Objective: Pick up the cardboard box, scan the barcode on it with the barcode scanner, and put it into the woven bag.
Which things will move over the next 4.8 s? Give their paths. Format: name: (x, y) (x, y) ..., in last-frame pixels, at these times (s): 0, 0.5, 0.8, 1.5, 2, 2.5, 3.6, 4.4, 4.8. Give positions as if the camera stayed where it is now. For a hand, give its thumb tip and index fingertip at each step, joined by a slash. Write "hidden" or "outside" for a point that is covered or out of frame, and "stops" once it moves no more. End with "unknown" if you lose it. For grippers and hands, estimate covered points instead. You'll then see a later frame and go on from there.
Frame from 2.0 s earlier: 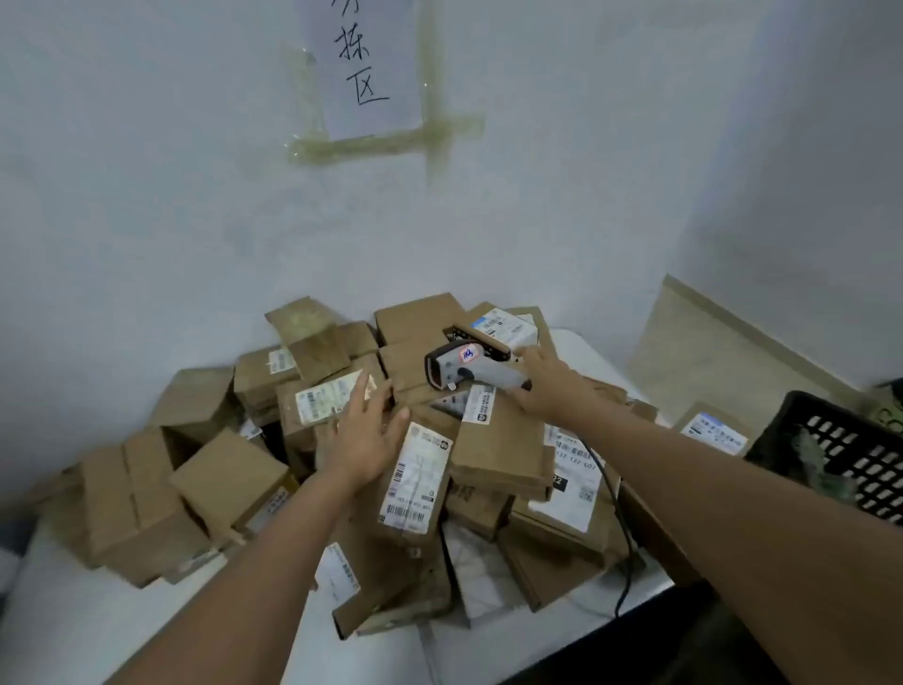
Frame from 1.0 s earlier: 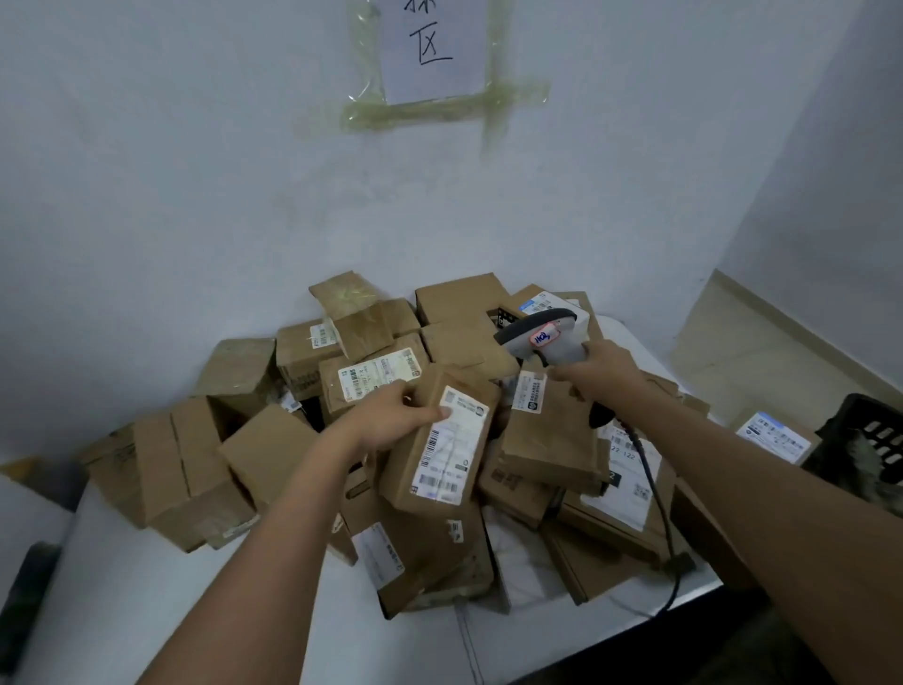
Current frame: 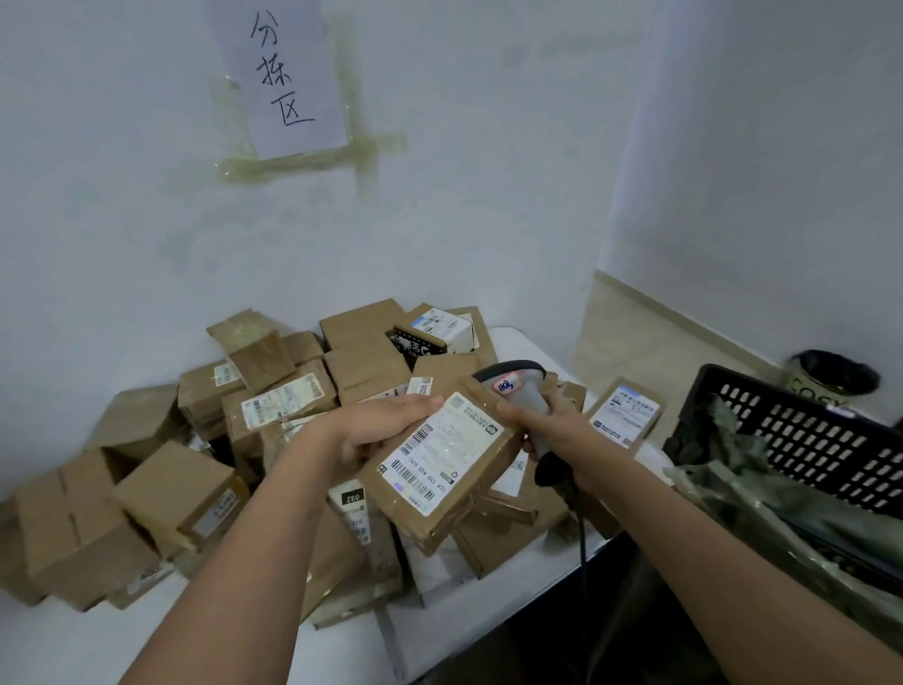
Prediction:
gray handheld barcode scanner: (525, 400) (586, 373) (622, 344) (564, 365) (561, 362) (565, 365) (744, 513) outside outside
small cardboard box with large white label: (442, 459) (488, 388) (450, 359) (476, 379) (475, 378) (475, 375) (593, 449) outside outside
left hand: (446, 398)/(448, 417) (453, 417)/(436, 385) (435, 385)/(389, 348) (458, 402)/(422, 342) (459, 399)/(421, 342) (461, 396)/(424, 341) (549, 431)/(525, 397) outside outside/(689, 680)
right hand: (495, 407)/(511, 403) (569, 362)/(577, 384) (602, 342)/(596, 350) (532, 361)/(542, 378) (528, 362)/(539, 381) (532, 363)/(542, 384) (708, 496)/(707, 509) outside outside

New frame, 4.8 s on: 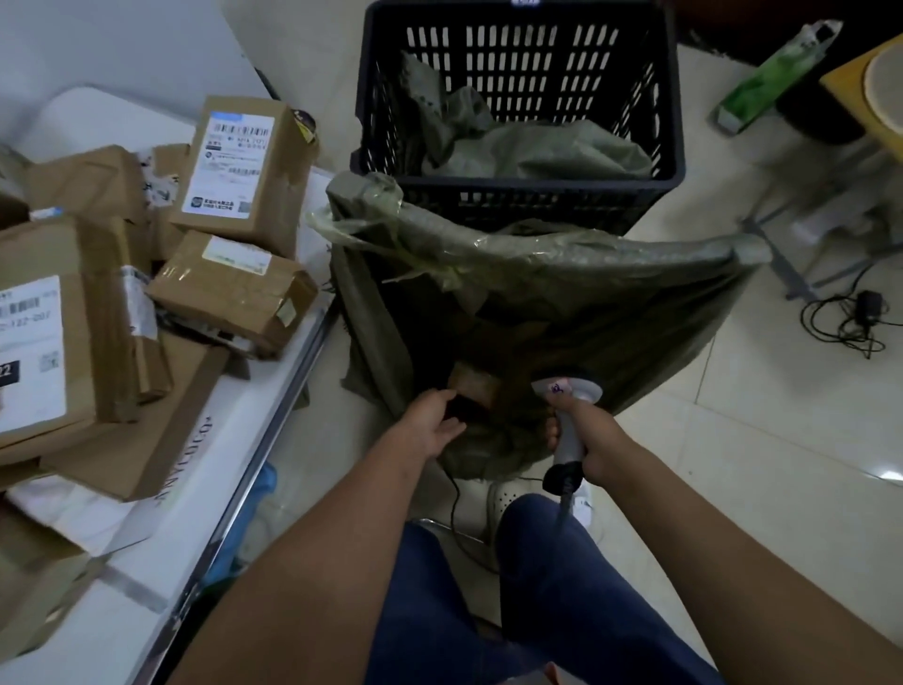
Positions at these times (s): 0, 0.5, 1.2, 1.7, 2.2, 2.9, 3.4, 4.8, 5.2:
gray handheld barcode scanner: (567, 414) (497, 393) (81, 306) outside outside outside outside outside (202, 241)
left hand: (459, 393)/(444, 392) (383, 407)/(391, 403) outside outside outside outside outside outside outside
right hand: (547, 398)/(547, 413) (472, 378)/(470, 392) (40, 315)/(58, 336) outside outside outside outside outside (151, 225)/(173, 264)

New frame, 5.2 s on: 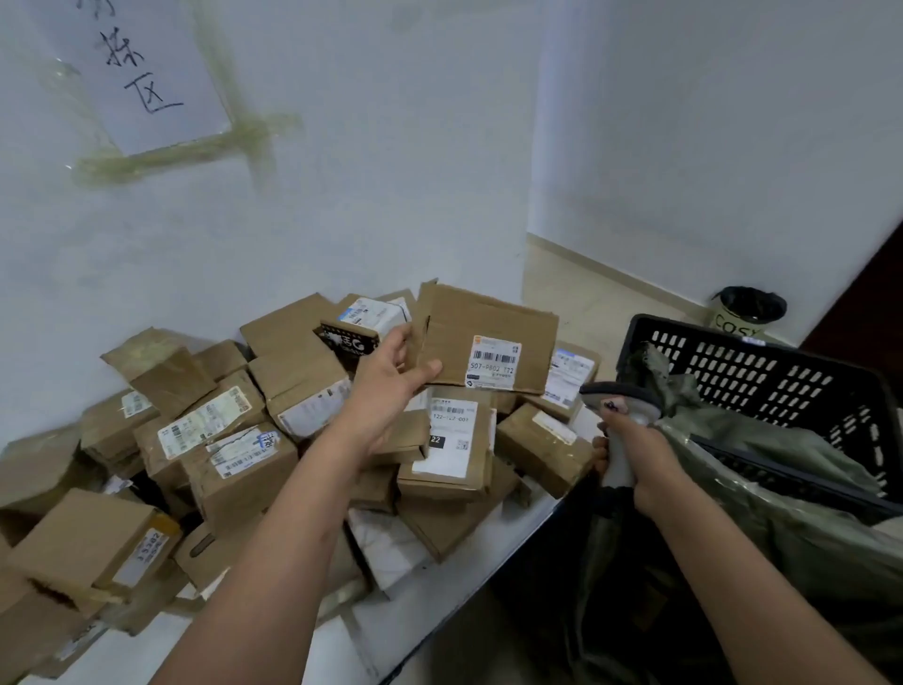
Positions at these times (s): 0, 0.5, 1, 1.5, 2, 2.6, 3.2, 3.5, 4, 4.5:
gray handheld barcode scanner: (621, 421) (784, 620) (843, 676) (828, 676) (650, 508) (496, 404) (495, 407) (504, 416) (503, 421) (499, 376)
flat cardboard box with white label: (487, 342) (660, 558) (673, 627) (692, 606) hidden hidden hidden hidden hidden hidden
flat cardboard box with blue-white label: (401, 428) (401, 428) (401, 428) (401, 428) (401, 428) (401, 428) (393, 398) (389, 399) (375, 353) (366, 383)
left hand: (438, 365)/(431, 327) (622, 517)/(610, 473) (674, 616)/(677, 618) (673, 624)/(667, 621) (581, 521)/(590, 516) (418, 425)/(392, 397) (425, 445)/(402, 394) (435, 460)/(439, 420) (365, 387)/(363, 356) (311, 360)/(286, 340)
right hand: (596, 404)/(597, 425) (755, 588)/(756, 612) (808, 638)/(814, 663) (796, 635)/(798, 664) (628, 497)/(629, 518) (472, 400)/(480, 415) (471, 399)/(478, 413) (482, 405)/(488, 422) (478, 411)/(484, 428) (474, 369)/(481, 386)

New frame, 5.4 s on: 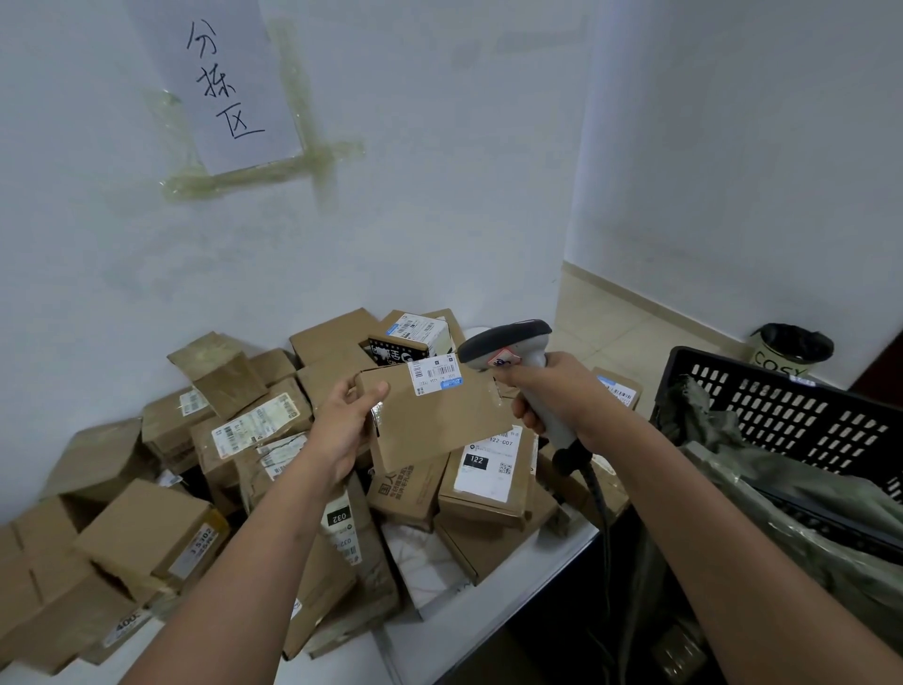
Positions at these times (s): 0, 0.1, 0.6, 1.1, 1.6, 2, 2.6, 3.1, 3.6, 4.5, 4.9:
gray handheld barcode scanner: (522, 367) (522, 366) (521, 366) (592, 425) (771, 680) outside outside (810, 639) (658, 471) (559, 469) (564, 458)
flat cardboard box with blue-white label: (435, 410) (435, 409) (434, 408) (443, 391) (633, 523) (677, 663) (697, 653) hidden hidden hidden hidden
cardboard box with 122 label: (490, 470) (490, 470) (490, 470) (490, 470) (490, 470) (490, 470) (490, 470) (490, 470) (490, 470) (498, 452) (494, 445)
left hand: (388, 386)/(380, 377) (387, 386)/(377, 376) (385, 384)/(372, 374) (393, 360)/(380, 337) (596, 452)/(594, 435) (677, 618)/(657, 621) (702, 639)/(687, 646) (666, 607)/(653, 609) (568, 482)/(582, 479) (473, 466)/(464, 466) (464, 469)/(446, 457)
right hand: (496, 370)/(506, 386) (495, 370)/(504, 384) (495, 365)/(503, 382) (563, 418)/(565, 437) (750, 647)/(742, 667) outside outside (778, 603)/(777, 631) (629, 460)/(631, 479) (534, 457)/(537, 476) (539, 451)/(538, 469)

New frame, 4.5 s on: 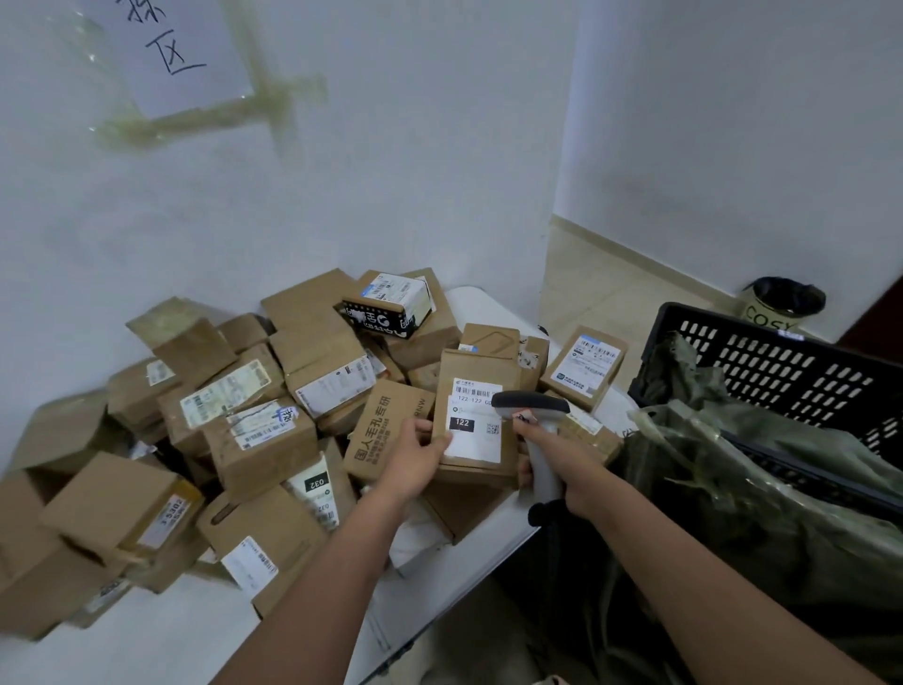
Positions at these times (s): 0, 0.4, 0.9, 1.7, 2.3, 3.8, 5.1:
gray handheld barcode scanner: (536, 431) (541, 420) (554, 366) (548, 355) (625, 411) (862, 680) (611, 457)
cardboard box with 122 label: (476, 415) (471, 408) (456, 369) (464, 368) (488, 384) hidden hidden
flat cardboard box printed Happy: (489, 432) (489, 432) (489, 432) (489, 432) (489, 432) (489, 432) (481, 407)
left hand: (449, 430)/(440, 430) (438, 433)/(421, 422) (435, 420)/(418, 394) (440, 421)/(428, 395) (441, 393)/(445, 383) (666, 618)/(663, 622) (513, 452)/(479, 403)
right hand: (510, 420)/(515, 439) (514, 414)/(514, 431) (528, 358)/(530, 380) (520, 352)/(526, 371) (597, 398)/(594, 422) (834, 641)/(829, 667) (589, 444)/(582, 464)

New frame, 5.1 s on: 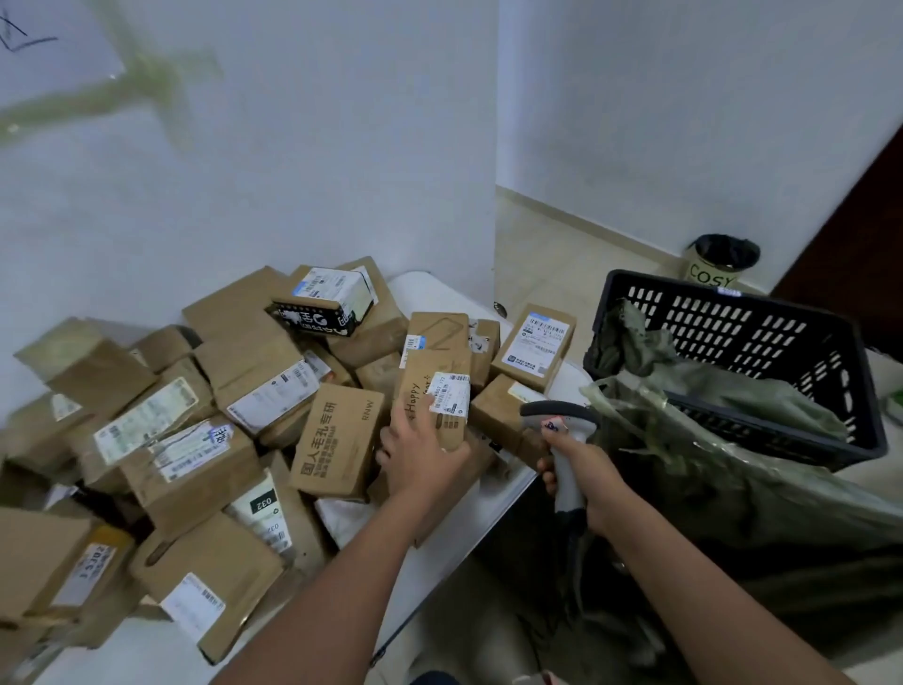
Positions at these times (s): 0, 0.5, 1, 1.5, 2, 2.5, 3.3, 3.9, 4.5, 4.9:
gray handheld barcode scanner: (563, 439) (574, 412) (527, 377) (520, 368) (520, 364) (637, 437) (812, 619) (716, 528) (617, 427) (627, 438)
flat cardboard box printed Happy: (433, 400) (433, 356) (437, 366) (439, 364) (443, 362) (532, 367) (648, 570) hidden hidden hidden
left hand: (467, 445)/(428, 398) (438, 428)/(413, 375) (422, 443)/(401, 399) (424, 439)/(402, 398) (429, 439)/(407, 395) (512, 422)/(492, 391) (663, 519)/(653, 565) (599, 518)/(600, 523) (545, 425)/(539, 456) (540, 429)/(527, 443)
right hand: (540, 429)/(536, 450) (551, 404)/(547, 422) (501, 382)/(506, 393) (496, 375)/(501, 389) (496, 370)/(503, 385) (612, 430)/(614, 452) (780, 588)/(779, 611) (693, 501)/(685, 523) (595, 421)/(586, 432) (605, 431)/(597, 443)

